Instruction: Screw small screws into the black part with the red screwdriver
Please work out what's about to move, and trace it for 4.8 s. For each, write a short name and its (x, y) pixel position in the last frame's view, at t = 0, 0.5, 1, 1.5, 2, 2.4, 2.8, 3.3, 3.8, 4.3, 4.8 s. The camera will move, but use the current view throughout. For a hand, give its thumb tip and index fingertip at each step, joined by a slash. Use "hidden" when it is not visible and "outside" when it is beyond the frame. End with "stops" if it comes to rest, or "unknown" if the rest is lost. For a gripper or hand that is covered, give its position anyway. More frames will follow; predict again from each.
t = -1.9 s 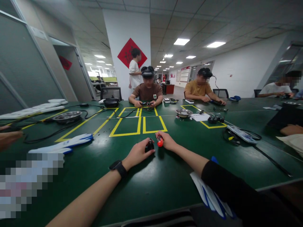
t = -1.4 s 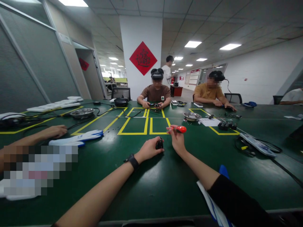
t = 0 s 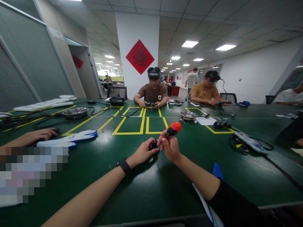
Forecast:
left hand: (159, 149)/(157, 147) (159, 149)/(158, 147) (162, 150)/(162, 142) (161, 148)/(158, 147) (161, 151)/(158, 147) (160, 149)/(158, 147) (161, 149)/(159, 146) (161, 147)/(162, 146) unknown
right hand: (163, 139)/(161, 137) (164, 137)/(162, 135) (163, 138)/(162, 134) (161, 134)/(161, 132) (164, 134)/(163, 128) (163, 135)/(163, 129) (162, 131)/(165, 131) (164, 133)/(166, 128) (163, 132)/(164, 133) (163, 133)/(167, 128) (167, 132)/(169, 124)

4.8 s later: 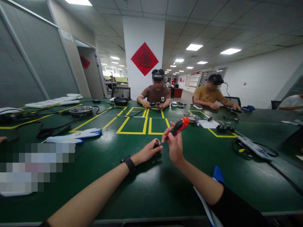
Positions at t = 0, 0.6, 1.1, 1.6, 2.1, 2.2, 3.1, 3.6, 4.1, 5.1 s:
red and black screwdriver: (175, 130) (174, 132) (174, 133) (174, 133) (173, 131) (172, 128) (174, 129) (173, 130) (170, 130) (185, 129)
left hand: (163, 147)/(161, 147) (163, 153)/(161, 148) (163, 152)/(161, 148) (162, 151)/(162, 148) (163, 150)/(161, 149) (162, 150)/(161, 149) (163, 153)/(160, 148) (163, 151)/(160, 148) (162, 150)/(161, 148) (159, 156)/(157, 142)
right hand: (170, 133)/(172, 126) (167, 135)/(168, 133) (166, 136)/(167, 133) (166, 137)/(167, 134) (164, 134)/(164, 135) (167, 133)/(165, 130) (169, 132)/(168, 129) (168, 133)/(167, 131) (167, 134)/(165, 130) (182, 129)/(180, 129)

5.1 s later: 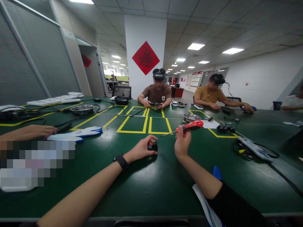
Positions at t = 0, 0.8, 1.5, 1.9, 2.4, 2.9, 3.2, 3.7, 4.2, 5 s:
red and black screwdriver: (185, 128) (166, 138) (170, 136) (166, 137) (163, 149) stops
small screw: hidden hidden hidden hidden hidden (153, 140) (154, 141) (158, 136) hidden hidden
left hand: (158, 154)/(157, 141) (142, 135)/(142, 137) (148, 136)/(149, 143) (146, 136)/(145, 138) (145, 133)/(147, 137) (152, 141)/(152, 146) (153, 142)/(152, 149) (157, 155)/(155, 144) (154, 153)/(158, 146) (155, 153)/(159, 148)
right hand: (182, 128)/(180, 128) (163, 135)/(164, 141) (170, 133)/(170, 139) (163, 139)/(162, 135) (166, 145)/(158, 143) (157, 140)/(155, 140) (156, 141)/(155, 142) (162, 137)/(160, 137) (156, 145)/(156, 146) (156, 148)/(156, 148)

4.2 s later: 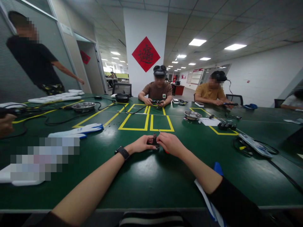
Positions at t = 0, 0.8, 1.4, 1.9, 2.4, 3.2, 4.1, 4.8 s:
red and black screwdriver: (165, 148) (165, 148) (165, 148) (167, 148) (179, 123) (173, 130) stops
left hand: (157, 149)/(160, 143) (157, 150)/(161, 144) (158, 150)/(161, 143) (159, 151)/(161, 141) (161, 150)/(163, 137) (161, 147)/(160, 144) (162, 145)/(160, 144) (162, 144)/(160, 145)
right hand: (159, 142)/(158, 142) (159, 144)/(159, 145) (164, 138)/(160, 136) (170, 143)/(164, 145) (173, 127)/(172, 126) (164, 137)/(162, 135) (163, 135)/(164, 134) (164, 131)/(164, 128)

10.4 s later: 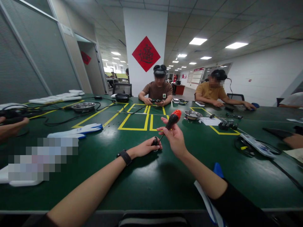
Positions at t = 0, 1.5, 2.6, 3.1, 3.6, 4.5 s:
red and black screwdriver: (169, 125) (169, 124) (171, 124) (173, 130) (172, 127) (171, 126)
right hand: (165, 128)/(165, 122) (165, 131)/(165, 122) (168, 129)/(166, 120) (162, 132)/(165, 131) (164, 130)/(165, 130) (166, 130)/(164, 129)

